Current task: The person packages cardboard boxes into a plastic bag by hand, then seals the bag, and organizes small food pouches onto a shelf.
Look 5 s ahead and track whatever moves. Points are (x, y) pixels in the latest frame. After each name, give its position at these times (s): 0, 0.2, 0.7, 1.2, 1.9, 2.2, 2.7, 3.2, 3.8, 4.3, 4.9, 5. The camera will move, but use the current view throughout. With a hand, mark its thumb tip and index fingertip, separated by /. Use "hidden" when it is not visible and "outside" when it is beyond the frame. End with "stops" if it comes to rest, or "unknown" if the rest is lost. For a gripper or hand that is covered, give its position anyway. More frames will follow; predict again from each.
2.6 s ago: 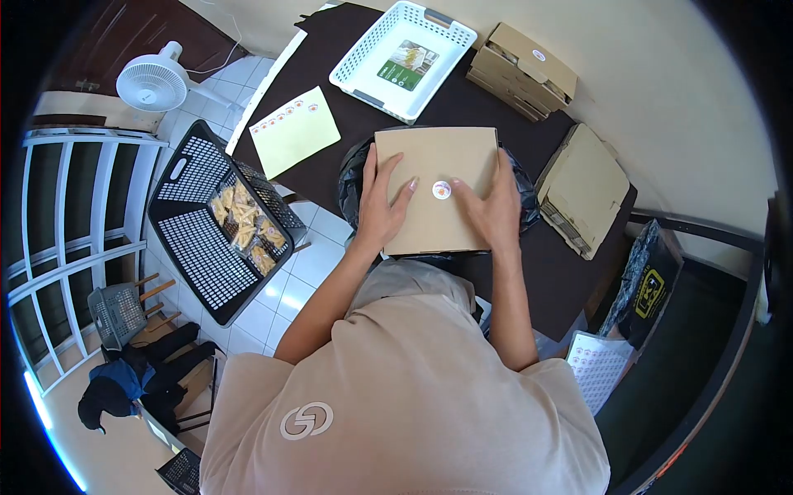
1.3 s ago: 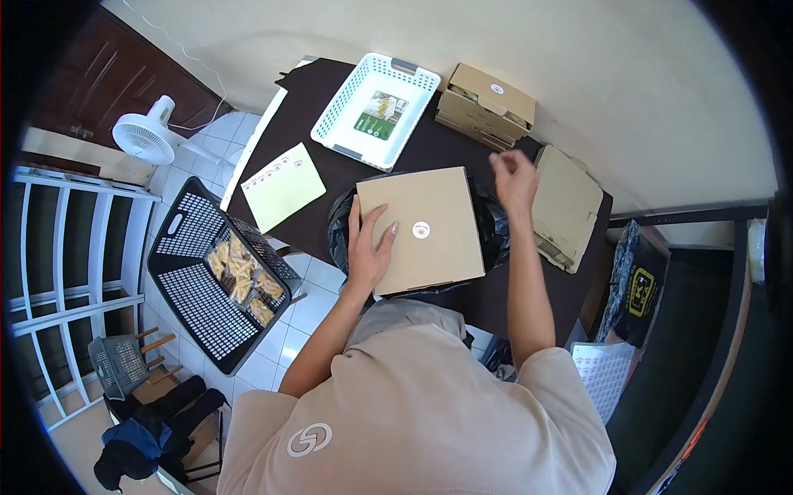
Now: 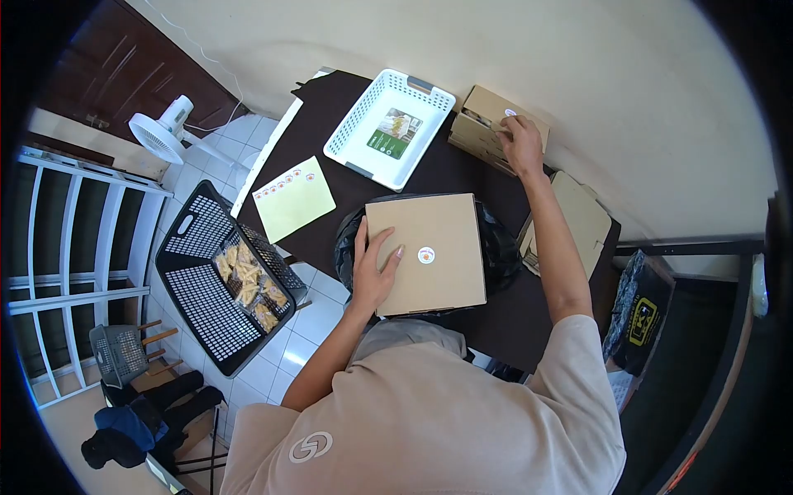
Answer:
rectangular cardboard box with round sticker: (503, 118) (503, 118) (502, 116) (500, 117) (504, 118) (504, 118) (502, 109) (412, 225) (405, 221) (399, 220) (410, 223) (410, 223)
right hand: (502, 135)/(505, 125) (500, 137)/(503, 123) (508, 136)/(505, 122) (509, 129)/(505, 122) (506, 145)/(501, 127) (523, 156)/(514, 123) (531, 145)/(534, 120) (449, 248)/(440, 226) (421, 231)/(434, 199) (420, 204)/(437, 201) (528, 154)/(525, 163) (528, 147)/(523, 159)

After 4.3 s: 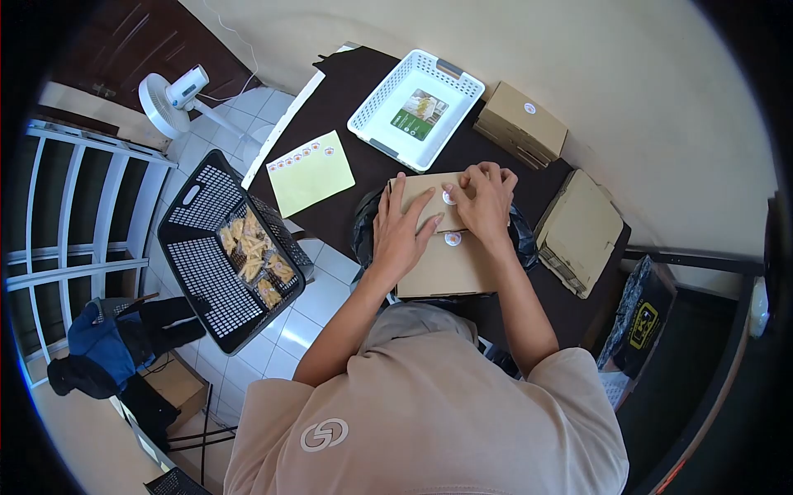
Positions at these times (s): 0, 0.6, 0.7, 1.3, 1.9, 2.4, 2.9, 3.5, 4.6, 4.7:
rectangular cardboard box with round sticker: (444, 202) (458, 206) stops
rectangular cardboard box with round sticker: (525, 118) (527, 116) (526, 117) (535, 111) (496, 263) (489, 287) (405, 216) (468, 281) (457, 269) (456, 269)
left hand: (436, 221)/(431, 191) (437, 221)/(432, 192) (437, 221)/(431, 192) (437, 221)/(430, 193) (430, 219)/(429, 193) (468, 281)/(473, 224) (397, 222)/(361, 194) (406, 282)/(399, 281) (426, 252)/(392, 212) (425, 251)/(393, 211)
right hand: (451, 188)/(468, 186) (554, 150)/(549, 158) (554, 143)/(546, 154) (561, 140)/(555, 145) (554, 267)/(546, 242) (546, 253)/(538, 217) (453, 278)/(468, 217) (512, 257)/(529, 246) (508, 233)/(512, 214) (508, 234)/(510, 216)

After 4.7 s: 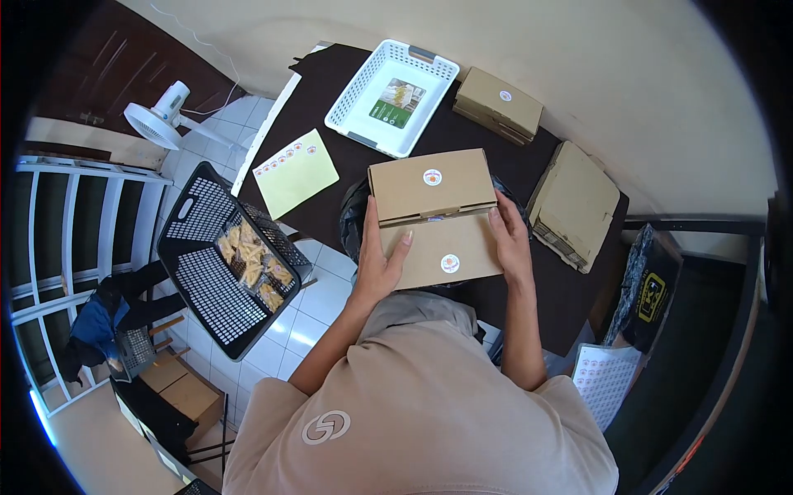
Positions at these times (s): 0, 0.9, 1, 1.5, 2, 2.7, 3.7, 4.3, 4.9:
rectangular cardboard box with round sticker: (499, 101) (499, 101) (506, 98) (504, 101) (502, 103) (509, 107) (396, 206) (368, 219) (393, 246)
left hand: (407, 235)/(371, 199) (329, 212)/(321, 203) (331, 216)/(321, 207) (326, 226)/(315, 218) (327, 229)/(319, 221) (330, 228)/(323, 219) (378, 210)/(327, 157) (364, 223)/(313, 184) (389, 250)/(342, 202)
right hand: (491, 210)/(493, 192) (539, 138)/(538, 144) (529, 120)/(531, 132) (523, 123)/(526, 129) (535, 132)/(533, 136) (534, 132)/(532, 139) (481, 184)/(517, 141) (405, 208)/(446, 131) (440, 212)/(466, 179)

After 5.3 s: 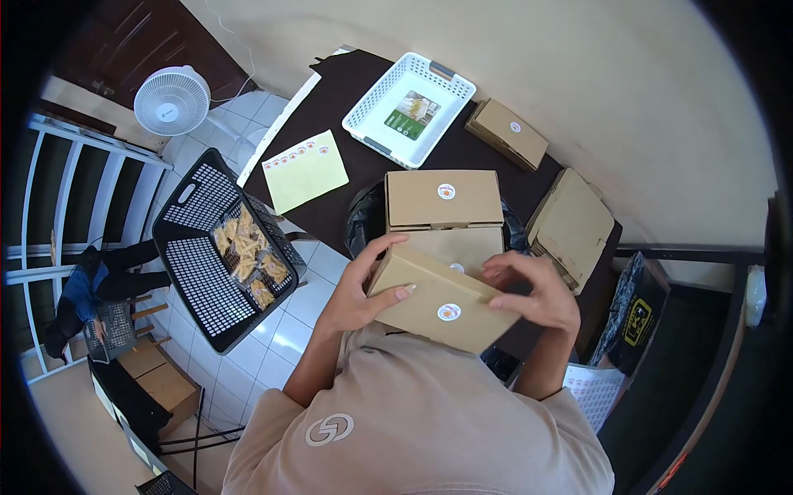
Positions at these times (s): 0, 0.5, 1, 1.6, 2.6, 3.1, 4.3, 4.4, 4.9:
rectangular cardboard box with round sticker: (445, 301) (537, 228) (524, 223) (516, 215) (443, 298) stops
rectangular cardboard box with round sticker: (511, 132) (511, 132) (511, 132) (511, 132) (515, 134) (550, 109) (401, 192) (401, 191) (407, 200)
left hand: (409, 289)/(401, 233) (399, 214)/(394, 199) (422, 236)/(420, 209) (420, 239)/(421, 214) (415, 233)/(416, 211) (363, 170)/(351, 137) (373, 245)/(301, 220) (373, 244)/(300, 217) (375, 247)/(309, 216)
right hand: (487, 296)/(489, 270) (544, 221)/(536, 212) (514, 229)/(514, 226) (508, 228)/(506, 223) (539, 160)/(535, 165) (609, 156)/(601, 148) (401, 202)/(500, 129) (402, 206)/(504, 128) (434, 194)/(501, 146)

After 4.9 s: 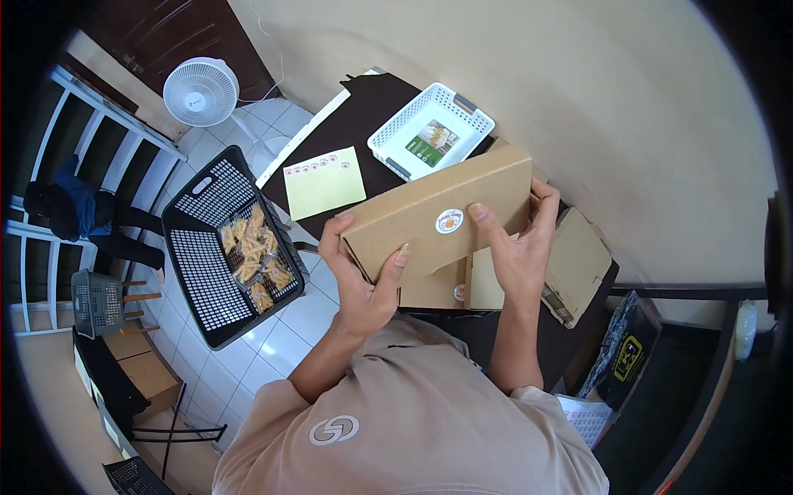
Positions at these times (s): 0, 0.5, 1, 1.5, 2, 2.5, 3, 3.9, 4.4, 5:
rectangular cardboard box with round sticker: (486, 280) (486, 280) (486, 280) (497, 251) (497, 252) (494, 252) stops
rectangular cardboard box with round sticker: (436, 215) (412, 196) (420, 250) (431, 246) (441, 244) (441, 246) (436, 242) stops
black plastic bag: (449, 271) (449, 271) (449, 271) (449, 271) (449, 271) (449, 271) (449, 271) (459, 275) (460, 274) (465, 269)
left hand: (403, 254)/(349, 217) (357, 239)/(313, 208) (377, 261)/(365, 223) (415, 252)/(395, 227) (432, 257)/(410, 210) (442, 263)/(426, 215) (400, 231)/(375, 203) (376, 274)/(373, 267) (374, 255)/(381, 255) (328, 216)/(337, 222)
right hand: (462, 212)/(521, 178) (481, 188)/(497, 154) (449, 209)/(451, 171) (521, 220)/(537, 204) (501, 239)/(516, 219) (500, 238)/(514, 219) (546, 237)/(540, 236) (547, 294)/(539, 287) (551, 277)/(544, 273) (581, 259)/(572, 255)

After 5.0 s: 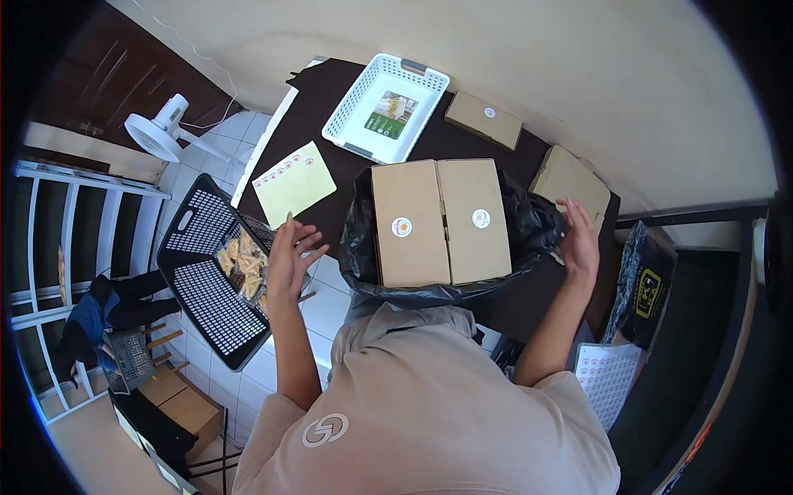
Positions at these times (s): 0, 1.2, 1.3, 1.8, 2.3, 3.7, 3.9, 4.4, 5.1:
rectangular cardboard box with round sticker: (484, 120) (484, 120) (484, 120) (484, 120) (484, 120) (639, 135) (684, 184) (290, 345) (280, 407)
black plastic bag: (446, 238) (439, 232) (437, 235) (435, 236) (433, 222) (415, 208) stops
left hand: (290, 222)/(303, 224) (334, 212)/(329, 209) (336, 220)/(338, 226) (247, 206)/(263, 190) (215, 213)/(237, 189) (191, 270)/(204, 266) (201, 291)/(219, 286) (211, 350)/(198, 328) (251, 404)/(264, 402)
right hand: (569, 202)/(560, 198) (559, 198)/(561, 171) (543, 209)/(546, 190) (625, 190)/(625, 171) (596, 161)/(587, 155) (646, 186)/(635, 169) (680, 257)/(672, 219) (322, 348)/(328, 321) (281, 408)/(286, 387)

